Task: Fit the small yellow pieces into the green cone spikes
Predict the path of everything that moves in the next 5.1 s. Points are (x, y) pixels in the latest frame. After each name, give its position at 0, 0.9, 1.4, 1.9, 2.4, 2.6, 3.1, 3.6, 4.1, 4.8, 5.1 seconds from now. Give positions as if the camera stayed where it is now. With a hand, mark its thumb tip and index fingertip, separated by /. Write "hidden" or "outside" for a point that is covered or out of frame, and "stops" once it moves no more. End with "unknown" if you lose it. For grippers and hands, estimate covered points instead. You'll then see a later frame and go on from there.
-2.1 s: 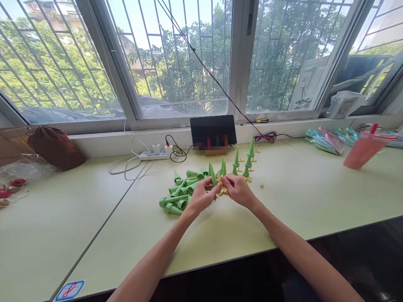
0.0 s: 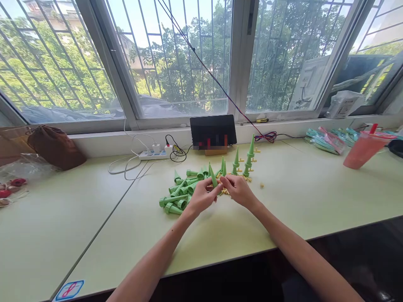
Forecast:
right hand: (221, 178)/(228, 189) (221, 180)/(220, 182) (221, 180)/(221, 183) (221, 180)/(224, 186) (221, 179)/(230, 189) (221, 178)/(231, 190) (222, 177)/(232, 191) (220, 180)/(224, 185) stops

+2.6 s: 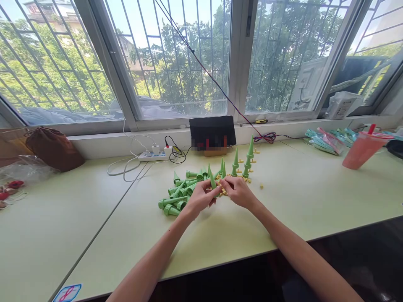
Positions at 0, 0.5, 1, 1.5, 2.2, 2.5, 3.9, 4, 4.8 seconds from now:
right hand: (221, 180)/(230, 191) (221, 178)/(232, 192) (219, 181)/(223, 186) (221, 181)/(224, 187) (220, 181)/(223, 186) (221, 181)/(222, 185) (221, 180)/(225, 189) stops

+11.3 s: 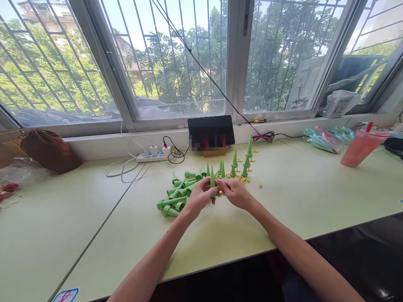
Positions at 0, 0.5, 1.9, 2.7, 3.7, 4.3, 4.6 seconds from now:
left hand: (222, 189)/(220, 186) (221, 189)/(219, 186) (220, 189)/(219, 188) (222, 185)/(220, 185) (217, 178)/(221, 182) stops
right hand: (218, 181)/(221, 194) (217, 182)/(221, 194) (217, 182)/(221, 194) (217, 182)/(219, 185) (215, 190)/(219, 188) (212, 194)/(220, 191) (212, 194)/(220, 191)

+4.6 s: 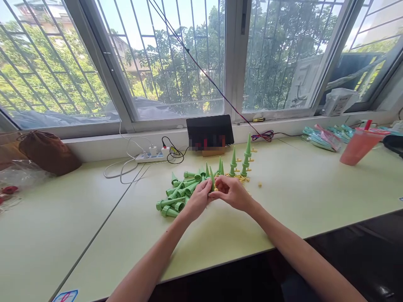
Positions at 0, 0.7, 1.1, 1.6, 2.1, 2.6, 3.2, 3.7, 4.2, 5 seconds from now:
green cone spike: (212, 181) (212, 181) (212, 181) (212, 179) (211, 180) (212, 183) (218, 190) (222, 185) (227, 173) (231, 173)
left hand: (215, 179)/(218, 187) (215, 180)/(216, 188) (215, 180)/(216, 188) (215, 179)/(219, 184) (215, 180)/(217, 187) (216, 181)/(214, 187) (226, 192)/(227, 194) (219, 182)/(222, 187) (217, 182)/(218, 190) (225, 194)/(218, 206)
right hand: (211, 195)/(219, 191) (210, 196)/(219, 193) (210, 196)/(219, 193) (210, 194)/(214, 188) (209, 194)/(215, 189) (209, 194)/(215, 189) (218, 179)/(221, 185) (227, 172)/(228, 179) (235, 168)/(233, 171) (236, 167)/(232, 170)

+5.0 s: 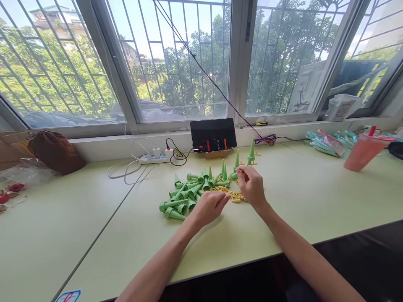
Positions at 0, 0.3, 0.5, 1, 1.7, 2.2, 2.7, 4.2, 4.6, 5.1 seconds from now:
green cone spike: (235, 175) (234, 178) (235, 179) (236, 180) (236, 180) (232, 181) (227, 182) (224, 178) (222, 175) (221, 177)
left hand: (229, 196)/(222, 209) (230, 197)/(222, 209) (230, 197)/(222, 209) (230, 198)/(222, 210) (231, 199)/(222, 209) (230, 199)/(222, 210) (229, 201)/(225, 211) (229, 202)/(225, 211) (220, 187)/(218, 192) (224, 188)/(221, 181)
right hand: (240, 170)/(236, 173) (239, 171)/(235, 173) (239, 171)/(235, 173) (239, 172)/(236, 174) (239, 172)/(237, 171) (229, 180)/(226, 174) (224, 186)/(221, 174) (224, 183)/(220, 171) (229, 179)/(221, 168) (228, 180)/(217, 171)

